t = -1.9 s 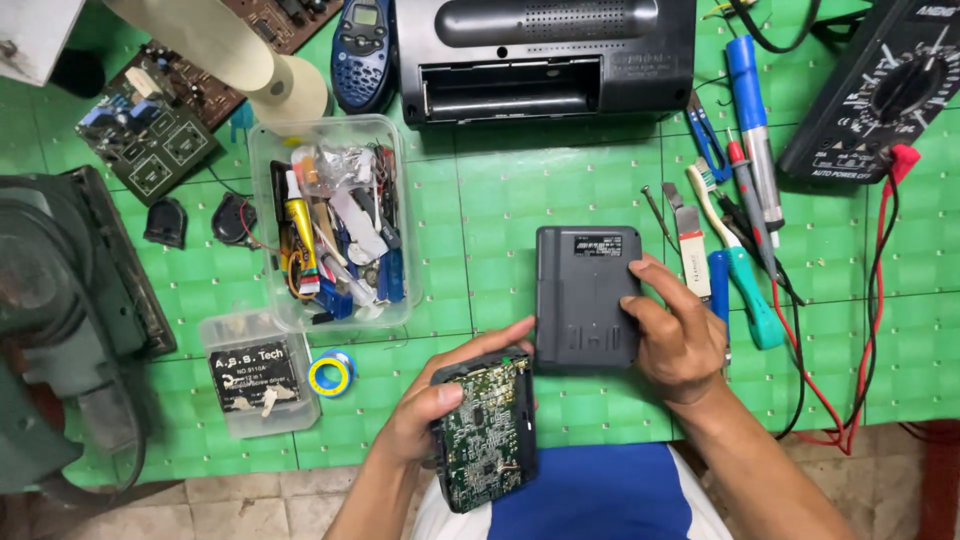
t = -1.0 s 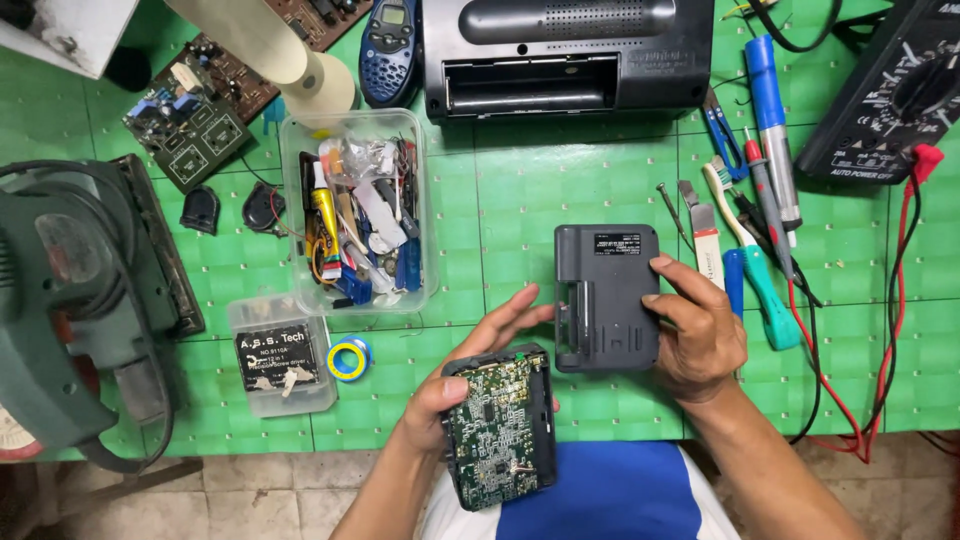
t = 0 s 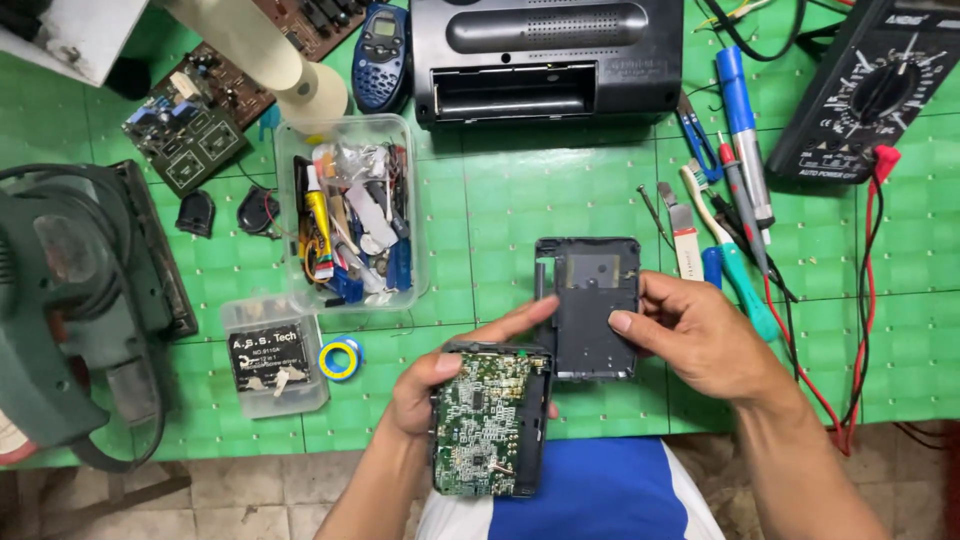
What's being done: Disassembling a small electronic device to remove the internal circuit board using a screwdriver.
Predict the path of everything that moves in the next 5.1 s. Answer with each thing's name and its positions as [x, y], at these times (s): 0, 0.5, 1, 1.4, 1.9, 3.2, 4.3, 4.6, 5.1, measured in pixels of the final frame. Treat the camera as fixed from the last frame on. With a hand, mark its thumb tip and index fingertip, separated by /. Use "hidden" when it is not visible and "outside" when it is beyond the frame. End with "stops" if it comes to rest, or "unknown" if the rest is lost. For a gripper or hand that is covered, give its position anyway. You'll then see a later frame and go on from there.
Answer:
dark gray plastic back cover: [590, 307] [623, 319] [599, 297] [578, 278] [568, 264] [592, 304] [532, 220] [519, 211] [520, 208]
black cassette player body with gears: [492, 418] [502, 415] [500, 396] [482, 384] [480, 389] [489, 420] [439, 401] [421, 404] [477, 352]
green and brown circuit board: [485, 422] [497, 418] [494, 397] [473, 385] [468, 391] [482, 422] [434, 403] [414, 407] [472, 354]
left hand: [456, 362]/[553, 306] [470, 358]/[562, 307] [460, 344]/[557, 304] [438, 330]/[533, 289] [424, 342]/[530, 286] [441, 356]/[545, 308] [384, 354]/[469, 294] [362, 360]/[459, 297] [427, 298]/[513, 265]
right hand: [615, 319]/[621, 329] [625, 272]/[628, 244] [644, 228]/[614, 260] [652, 287]/[599, 252] [594, 346]/[587, 254] [565, 220]/[540, 234] [512, 170]/[505, 158] [505, 159]/[496, 142] [576, 345]/[565, 314]

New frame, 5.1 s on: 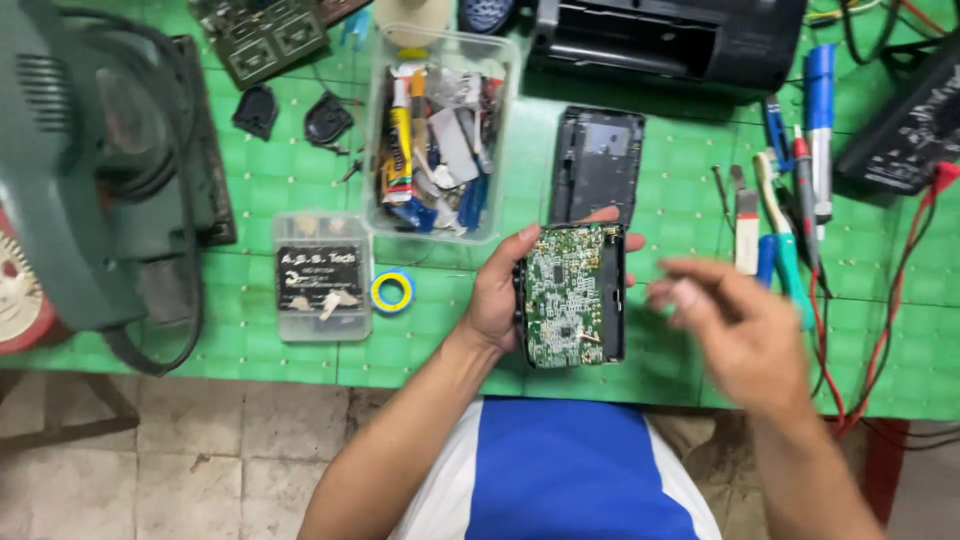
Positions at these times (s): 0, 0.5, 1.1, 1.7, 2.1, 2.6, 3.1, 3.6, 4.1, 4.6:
black cassette player body with gears: [571, 294] [649, 270] [658, 290] [651, 289] [650, 286] [655, 289] [661, 290] [668, 296] [671, 302] [672, 304]
green and brown circuit board: [566, 295] [641, 270] [651, 291] [653, 292] [654, 291] [661, 295] [666, 299] [677, 309] [681, 315] [674, 307]
left hand: [536, 230]/[616, 214] [601, 182]/[703, 187] [613, 206]/[705, 217] [590, 219]/[674, 206] [597, 229]/[667, 204] [605, 237]/[668, 204] [619, 247]/[672, 205] [658, 281]/[683, 209] [660, 297]/[691, 245] [621, 251]/[680, 238]
right hand: [678, 297]/[663, 268] [679, 348]/[679, 292] [694, 357]/[712, 303] [628, 364]/[706, 295] [639, 346]/[699, 290] [651, 353]/[701, 292] [651, 360]/[700, 301] [652, 373]/[698, 303] [651, 375]/[701, 307] [656, 366]/[716, 308]

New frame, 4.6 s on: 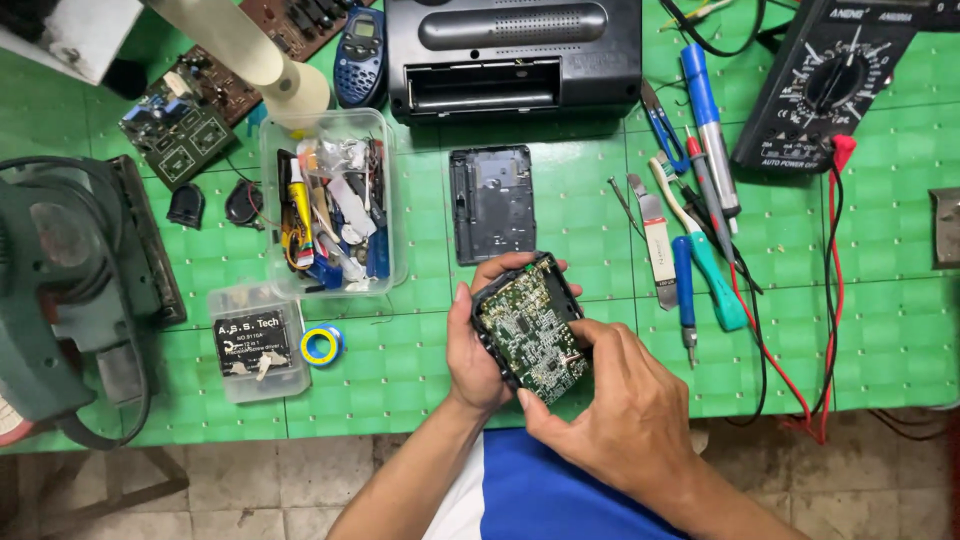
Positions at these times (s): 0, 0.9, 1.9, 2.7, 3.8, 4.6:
black cassette player body with gears: [530, 328] [533, 326] [552, 335] [545, 331] [533, 325] [533, 333]
green and brown circuit board: [533, 332] [534, 331] [563, 297] [559, 298] [524, 326] [526, 337]
left hand: [466, 287]/[528, 264] [469, 274]/[527, 258] [535, 288]/[531, 259] [537, 303]/[529, 253] [480, 308]/[550, 237] [484, 327]/[563, 243]
right hand: [531, 391]/[575, 327] [527, 384]/[576, 327] [601, 337]/[588, 329] [593, 354]/[592, 324] [588, 333]/[561, 334] [583, 355]/[568, 341]

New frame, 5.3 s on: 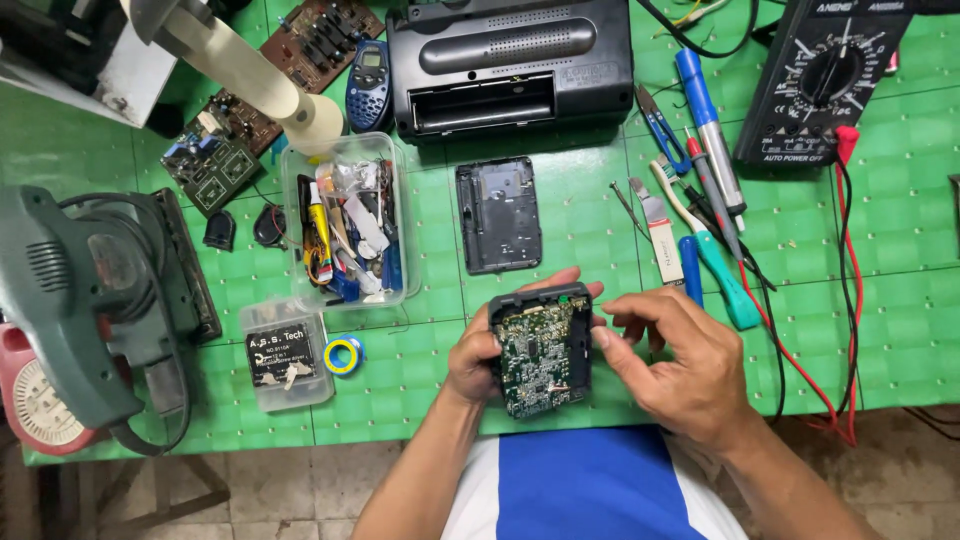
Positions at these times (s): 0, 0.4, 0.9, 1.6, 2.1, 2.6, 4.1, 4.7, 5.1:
left hand: [504, 344]/[574, 272] [505, 359]/[572, 271] [517, 370]/[574, 282] [508, 352]/[574, 284] [500, 329]/[567, 270] [498, 337]/[570, 271] [498, 314]/[573, 281] [509, 318]/[575, 283] [502, 314]/[569, 277]
right hand: [600, 329]/[611, 311] [584, 311]/[584, 302] [585, 317]/[593, 312] [584, 314]/[592, 300] [581, 313]/[583, 286] [602, 317]/[591, 288] [617, 319]/[589, 294] [619, 323]/[589, 299] [609, 321]/[587, 289]

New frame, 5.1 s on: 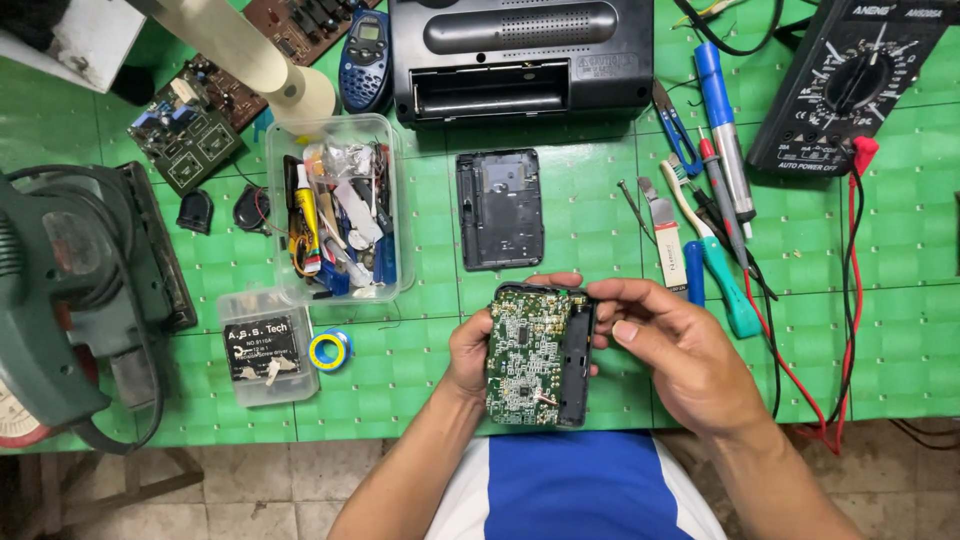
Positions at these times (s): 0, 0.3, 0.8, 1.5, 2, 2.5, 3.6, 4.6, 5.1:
black cassette player body with gears: [542, 355] [532, 333] [509, 335] [500, 347] [504, 344] [507, 340] [513, 341] [511, 350] [505, 342]
green and brown circuit board: [531, 357] [528, 334] [548, 335] [573, 332] [578, 328] [587, 327] [584, 343] [587, 342] [575, 345]
left hand: [505, 317]/[575, 279] [503, 316]/[548, 256] [500, 323]/[518, 259] [474, 319]/[488, 261] [486, 313]/[485, 256] [485, 308]/[496, 258] [481, 303]/[498, 256] [473, 358]/[484, 259] [467, 339]/[493, 250]
right hand: [617, 329]/[594, 293] [527, 398]/[580, 318] [530, 392]/[575, 313] [585, 363]/[584, 303] [597, 341]/[578, 298] [608, 343]/[581, 290] [606, 372]/[583, 322] [615, 369]/[592, 309] [595, 373]/[586, 313]

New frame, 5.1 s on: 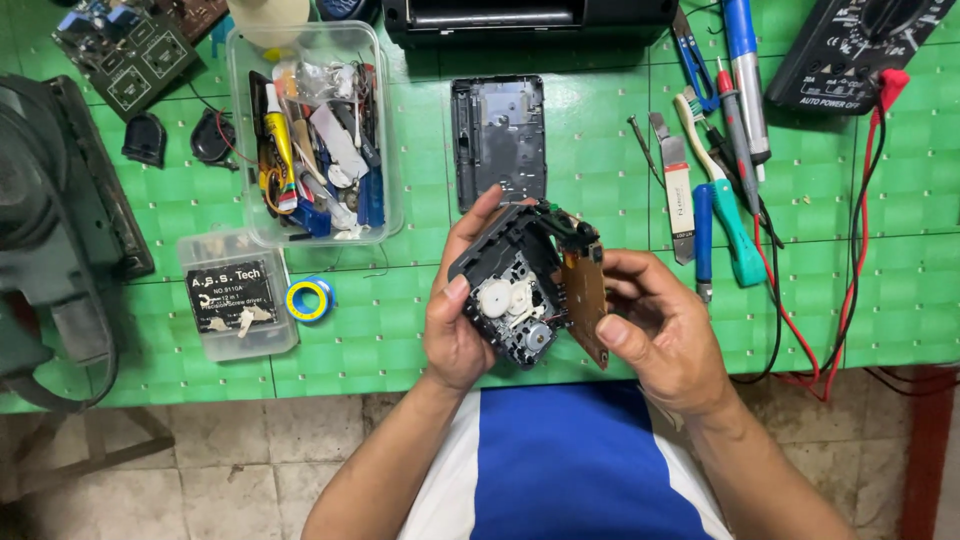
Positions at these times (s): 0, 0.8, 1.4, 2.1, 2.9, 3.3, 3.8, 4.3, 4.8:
black cassette player body with gears: [510, 288] [524, 291] [526, 297] [533, 297] [511, 302] [507, 307] [507, 310] [513, 295] [528, 290]
green and brown circuit board: [583, 293] [601, 272] [604, 267] [589, 288] [586, 301] [593, 289] [598, 278] [557, 287] [531, 291]
left hand: [469, 283]/[496, 186] [489, 248]/[510, 198] [505, 228]/[530, 208] [504, 244]/[526, 211] [484, 268]/[491, 204] [494, 278]/[499, 213] [489, 268]/[497, 210] [469, 239]/[513, 197] [504, 244]/[547, 206]
right hand: [607, 321]/[595, 259] [635, 283]/[596, 248] [645, 260]/[594, 241] [601, 297]/[586, 253] [604, 321]/[578, 261] [632, 311]/[582, 260] [647, 290]/[591, 247] [563, 314]/[569, 257] [562, 293]/[557, 270]

